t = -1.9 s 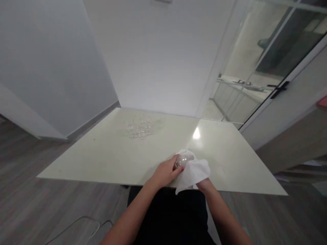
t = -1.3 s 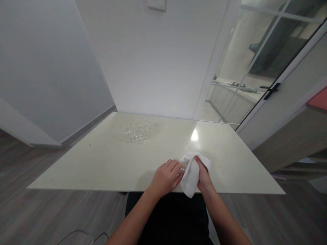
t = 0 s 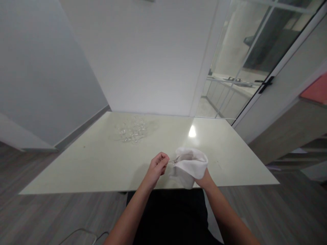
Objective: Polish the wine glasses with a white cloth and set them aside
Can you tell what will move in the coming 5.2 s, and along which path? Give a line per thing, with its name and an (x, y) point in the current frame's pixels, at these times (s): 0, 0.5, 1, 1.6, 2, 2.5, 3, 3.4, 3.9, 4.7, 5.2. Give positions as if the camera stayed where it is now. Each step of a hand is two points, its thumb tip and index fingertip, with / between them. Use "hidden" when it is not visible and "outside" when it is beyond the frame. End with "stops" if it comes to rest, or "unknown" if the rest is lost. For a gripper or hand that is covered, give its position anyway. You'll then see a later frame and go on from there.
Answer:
white cloth: (190, 167) (188, 177) (189, 175) (190, 176) (193, 178) (195, 181) (190, 188) (190, 186) (194, 187) (190, 190) (191, 192)
clear wine glass: (178, 161) (178, 166) (181, 165) (179, 171) (180, 166) (184, 172) (185, 176) (181, 171) (184, 175) (184, 178) (181, 176)
left hand: (170, 158)/(167, 162) (167, 155)/(170, 164) (169, 160)/(169, 165) (176, 174)/(174, 172) (169, 156)/(169, 162) (175, 163)/(174, 161) (181, 171)/(179, 170) (188, 176)/(180, 161) (191, 185)/(183, 170) (190, 189)/(183, 169) (188, 189)/(182, 168)
right hand: (184, 167)/(184, 157) (182, 176)/(182, 159) (185, 174)/(185, 161) (188, 168)/(187, 160) (186, 176)/(184, 159) (187, 179)/(184, 173) (185, 177)/(185, 179) (182, 176)/(186, 176) (185, 181)/(189, 178) (183, 180)/(187, 179) (182, 182)/(181, 178)

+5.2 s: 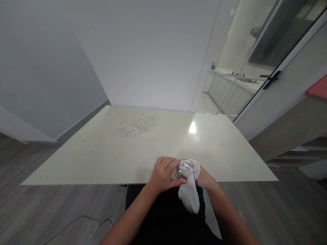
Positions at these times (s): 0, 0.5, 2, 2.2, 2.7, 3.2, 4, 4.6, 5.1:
white cloth: (190, 186) (188, 171) (187, 198) (172, 184) (171, 178) (174, 184) (173, 189) (176, 179) hidden
clear wine glass: (179, 171) (167, 155) (176, 161) (170, 155) (171, 153) (171, 154) (170, 155) (166, 155) (189, 179)
left hand: (187, 183)/(181, 163) (165, 156)/(170, 151) (168, 162)/(178, 152) (172, 160)/(176, 147) (174, 156)/(172, 145) (176, 156)/(175, 146) (176, 157)/(175, 147) (173, 167)/(164, 141) (191, 184)/(195, 165)
right hand: (181, 177)/(179, 173) (189, 158)/(188, 152) (177, 177)/(175, 177) (170, 174)/(168, 169) (170, 172)/(169, 168) (172, 167)/(170, 167) (172, 169)/(169, 169) (180, 161)/(174, 164) unknown

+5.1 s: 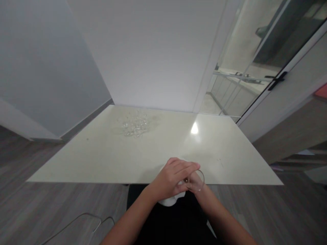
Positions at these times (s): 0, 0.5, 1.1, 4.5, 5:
white cloth: hidden hidden (188, 174) (180, 171) (188, 162)
clear wine glass: (192, 180) (184, 169) (193, 122) (198, 127) (198, 127)
left hand: (193, 186)/(198, 167) (190, 184)/(190, 157) (195, 129)/(190, 119) unknown

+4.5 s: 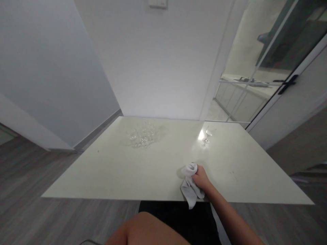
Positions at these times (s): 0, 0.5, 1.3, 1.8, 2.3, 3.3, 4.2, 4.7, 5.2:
white cloth: (191, 184) (199, 175) (200, 171) (189, 174) (202, 168) (198, 172) (204, 174) (204, 187) (207, 186)
clear wine glass: (145, 140) (145, 140) (152, 148) (187, 187) (194, 165) (192, 172) (191, 177) (190, 174) (199, 175)
right hand: (193, 174)/(189, 172) (208, 162)/(202, 164) (217, 160)/(201, 162) (187, 167)/(185, 161) (204, 161)/(197, 158) (201, 163)/(201, 159) (202, 169)/(203, 160) (199, 172)/(197, 168) (199, 180)/(198, 165)

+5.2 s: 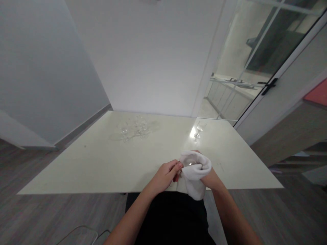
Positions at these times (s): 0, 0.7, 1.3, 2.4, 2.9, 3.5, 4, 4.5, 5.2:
white cloth: (195, 174) (193, 173) (192, 171) hidden (194, 174) (192, 174) (196, 167) (193, 170) (192, 191)
clear wine glass: (188, 165) (180, 167) (180, 167) (189, 171) (187, 170) (181, 169) (185, 166) (184, 167) (183, 176)
left hand: (182, 166)/(182, 172) (183, 167)/(181, 170) (184, 167)/(183, 171) (182, 162)/(184, 182) (187, 168)/(186, 179) (187, 172)/(183, 174) (191, 169)/(188, 173) (188, 168)/(187, 172) (186, 194)/(172, 180)
right hand: (188, 169)/(188, 156) (188, 162)/(185, 153) (187, 166)/(186, 156) unknown

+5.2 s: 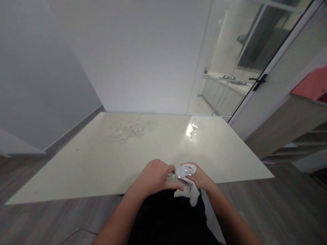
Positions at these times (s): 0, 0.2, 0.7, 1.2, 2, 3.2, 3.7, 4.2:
white cloth: (190, 187) (187, 186) (190, 182) (189, 185) (186, 178) (180, 180) (181, 178) (183, 188)
clear wine glass: (180, 174) (178, 172) (180, 171) (179, 173) (175, 161) (175, 158) (176, 162) (172, 159)
left hand: (183, 190)/(169, 178) (181, 186)/(168, 175) (184, 183)/(172, 171) (183, 188)/(173, 175) (178, 163)/(178, 161) (177, 164)/(176, 149) (179, 167)/(176, 149) (170, 162)/(173, 148)
right hand: (181, 176)/(184, 175) (179, 178)/(184, 175) (182, 168)/(186, 168) (181, 177)/(184, 175) (193, 156)/(187, 156) (186, 162)/(179, 159) (185, 158)/(180, 157) (177, 175)/(173, 172)

